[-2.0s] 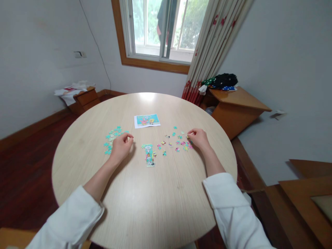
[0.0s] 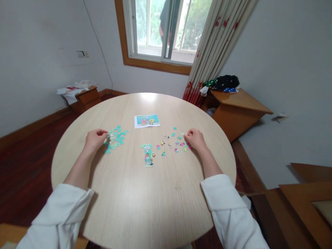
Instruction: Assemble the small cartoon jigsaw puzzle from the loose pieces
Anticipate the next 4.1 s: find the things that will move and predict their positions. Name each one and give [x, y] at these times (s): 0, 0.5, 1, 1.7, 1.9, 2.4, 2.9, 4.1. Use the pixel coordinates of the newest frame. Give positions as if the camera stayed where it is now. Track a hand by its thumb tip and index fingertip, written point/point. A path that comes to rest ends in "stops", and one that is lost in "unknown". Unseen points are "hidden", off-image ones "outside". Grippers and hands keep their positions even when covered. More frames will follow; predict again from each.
left hand: [109, 134]/[108, 134] [114, 136]/[111, 138] [112, 136]/[111, 137] [109, 134]/[108, 135] [109, 134]/[108, 135] [111, 133]/[110, 134] [119, 134]/[119, 135] [145, 150]/[145, 146]
right hand: [186, 136]/[187, 137] [188, 137]/[186, 137] [187, 136]/[186, 137] [186, 145]/[187, 143] [184, 146]/[186, 144] [182, 141]/[182, 141] [167, 141]/[165, 139] [164, 143]/[166, 145]

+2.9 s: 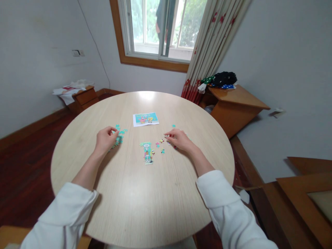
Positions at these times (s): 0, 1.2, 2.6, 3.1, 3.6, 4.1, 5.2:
left hand: [118, 132]/[118, 133] [145, 148]/[145, 144] [141, 144]/[142, 144] [141, 144]/[142, 144] [142, 143]/[143, 143] [149, 154]/[154, 151] [147, 150]/[150, 146]

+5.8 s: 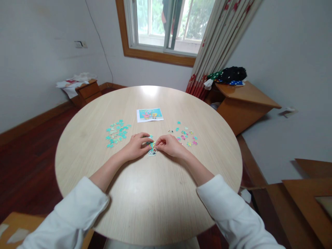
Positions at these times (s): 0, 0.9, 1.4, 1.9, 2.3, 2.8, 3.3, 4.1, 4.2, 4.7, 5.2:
left hand: [152, 146]/[154, 143] [152, 146]/[154, 142] [152, 146]/[154, 143] [146, 146]/[156, 147] [145, 149]/[157, 150] [138, 135]/[144, 136] [139, 139]/[145, 138] stops
right hand: [156, 147]/[155, 148] [156, 147]/[156, 146] [156, 147]/[158, 147] [171, 131]/[173, 133] [170, 133]/[172, 135] [161, 143]/[161, 139] [162, 144]/[163, 141] [162, 144]/[161, 139] [162, 143]/[162, 140] [163, 143]/[163, 142] [164, 143]/[159, 138]

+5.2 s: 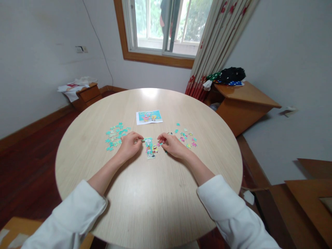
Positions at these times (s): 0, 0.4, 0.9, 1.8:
left hand: [139, 140]/[144, 141] [139, 140]/[143, 141] [139, 140]/[143, 140] [148, 141]/[148, 141]
right hand: [164, 145]/[158, 140] [161, 146]/[161, 144] [162, 146]/[161, 145] [155, 141]/[156, 138]

